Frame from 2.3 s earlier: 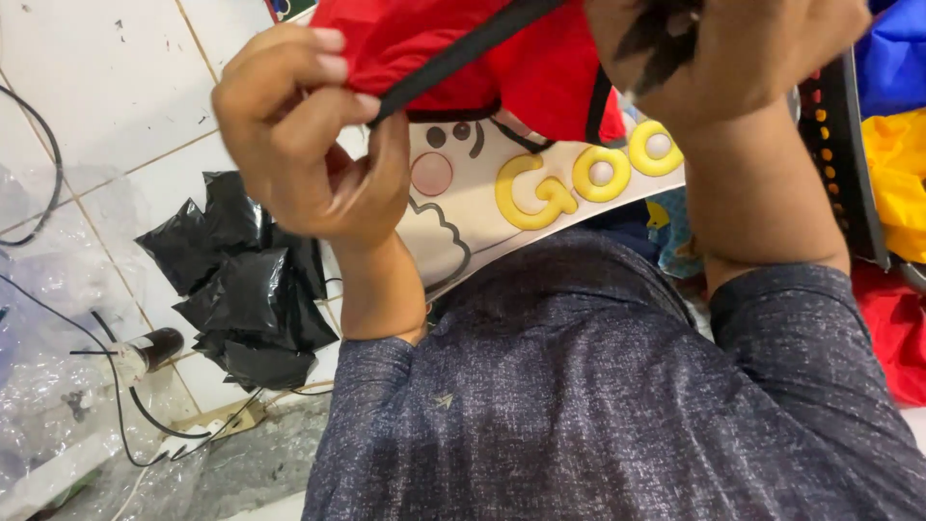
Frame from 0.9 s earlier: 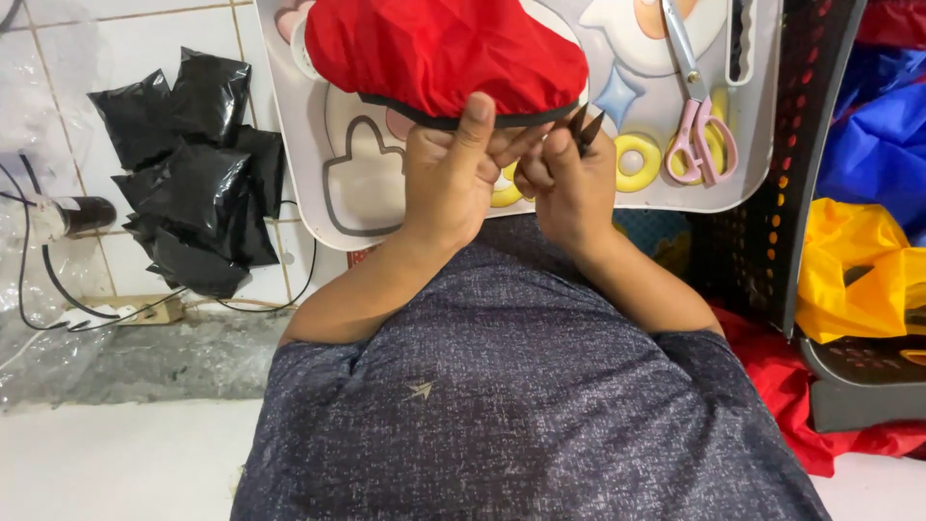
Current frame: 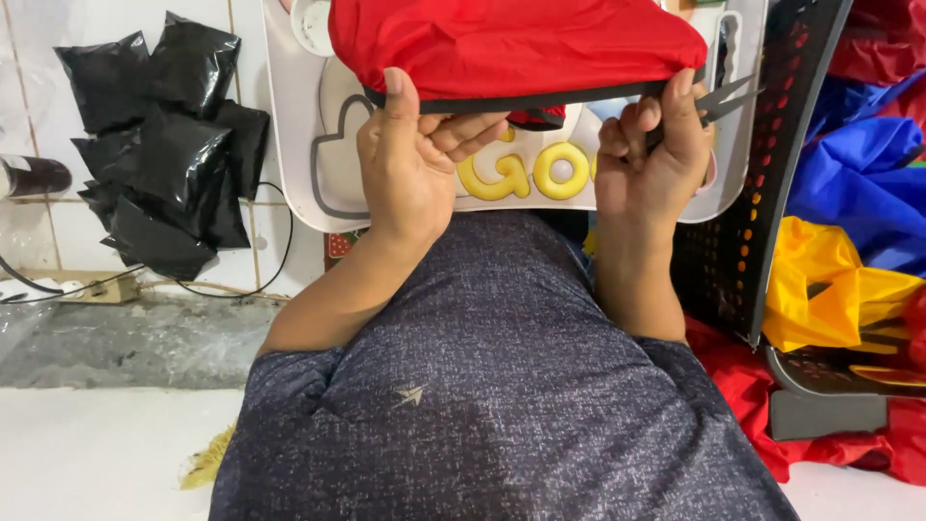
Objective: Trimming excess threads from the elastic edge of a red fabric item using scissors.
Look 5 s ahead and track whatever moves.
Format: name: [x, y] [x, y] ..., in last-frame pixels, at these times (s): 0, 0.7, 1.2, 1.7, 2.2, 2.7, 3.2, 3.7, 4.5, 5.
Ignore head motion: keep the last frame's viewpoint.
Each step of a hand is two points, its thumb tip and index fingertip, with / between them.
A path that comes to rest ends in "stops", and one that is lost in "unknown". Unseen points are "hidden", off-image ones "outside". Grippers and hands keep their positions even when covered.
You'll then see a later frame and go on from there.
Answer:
red fabric cover with black elastic trim: [506, 43] [488, 53] [464, 74] [423, 79] [406, 76] [408, 74] [414, 76] [413, 76] [414, 97] [398, 96]
black thread snips: [709, 104] [625, 119] [712, 105] [609, 104] [615, 107] [585, 111] [589, 109] [577, 107] [573, 143] [580, 107]
left hand: [387, 86]/[464, 82] [469, 101]/[463, 158] [423, 61]/[398, 154] [465, 85]/[479, 138] [413, 83]/[445, 130] [468, 97]/[483, 107] [469, 98]/[490, 106] [448, 95]/[479, 113] [489, 156]/[478, 137] [490, 131]/[504, 125]
right hand: [693, 81]/[677, 103] [578, 106]/[590, 127] [676, 89]/[645, 107] [572, 100]/[557, 112] [589, 91]/[572, 114] [556, 99]/[538, 120] [561, 96]/[550, 116] [548, 101]/[526, 119] [539, 97]/[530, 88] [536, 109]/[526, 103]

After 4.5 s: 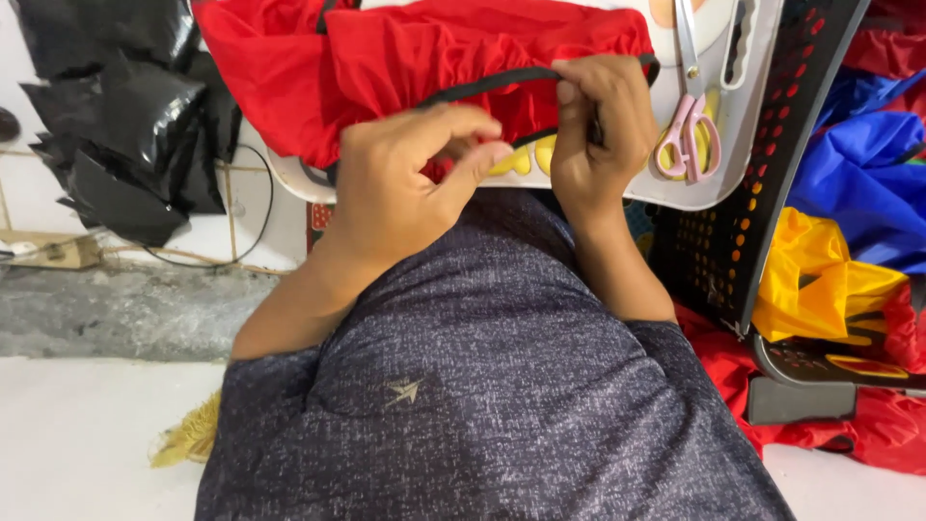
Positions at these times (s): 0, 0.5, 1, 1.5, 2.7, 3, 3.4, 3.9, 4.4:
red fabric cover with black elastic trim: [427, 65] [408, 62] [406, 54] [405, 55] [414, 46] [422, 49] [421, 51] stops
black thread snips: [596, 130] [604, 91] [568, 102] [542, 103] [606, 102] [569, 119] [548, 134] [540, 148] [534, 145]
left hand: [512, 139]/[502, 117] [511, 110]/[527, 104] [497, 95]/[513, 83] [496, 107]/[513, 86] [511, 104]/[512, 90] [499, 77]/[513, 79] [482, 85]/[484, 103] [487, 90]/[490, 120] [491, 100]/[495, 125]
right hand: [564, 76]/[557, 65] [557, 89]/[547, 82] [548, 110]/[578, 61] [533, 115]/[546, 85] [603, 116]/[606, 78] [550, 127]/[573, 84] [523, 145]/[550, 105] [521, 162]/[535, 122] [517, 164]/[534, 124]

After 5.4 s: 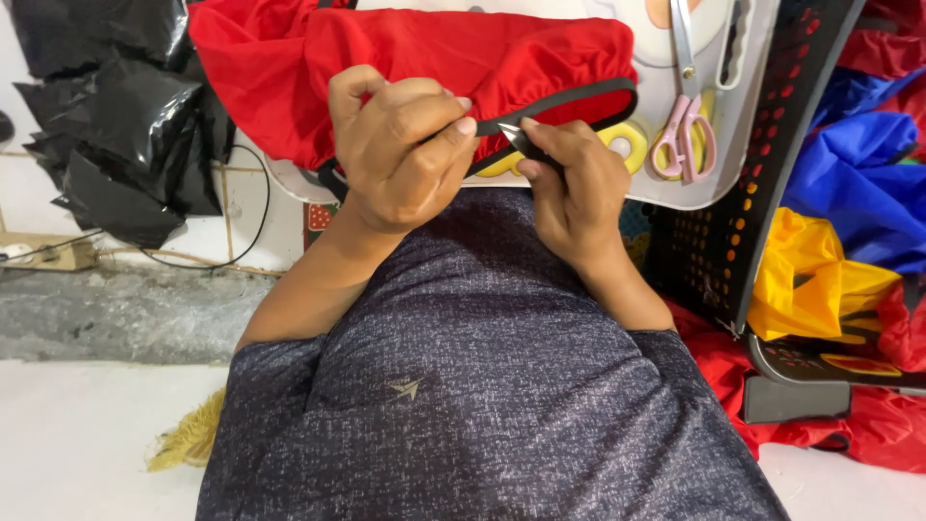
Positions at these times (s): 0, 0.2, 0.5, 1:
red fabric cover with black elastic trim: [412, 61] [420, 58] [408, 55] [435, 90]
black thread snips: [527, 143] [565, 144] [568, 169] [594, 127]
left hand: [475, 93]/[474, 127] [483, 98]/[494, 108] [504, 103]/[514, 103] [426, 38]/[418, 67]
right hand: [517, 153]/[533, 127] [544, 155]/[556, 120] [525, 113]/[536, 102] [592, 36]/[589, 57]

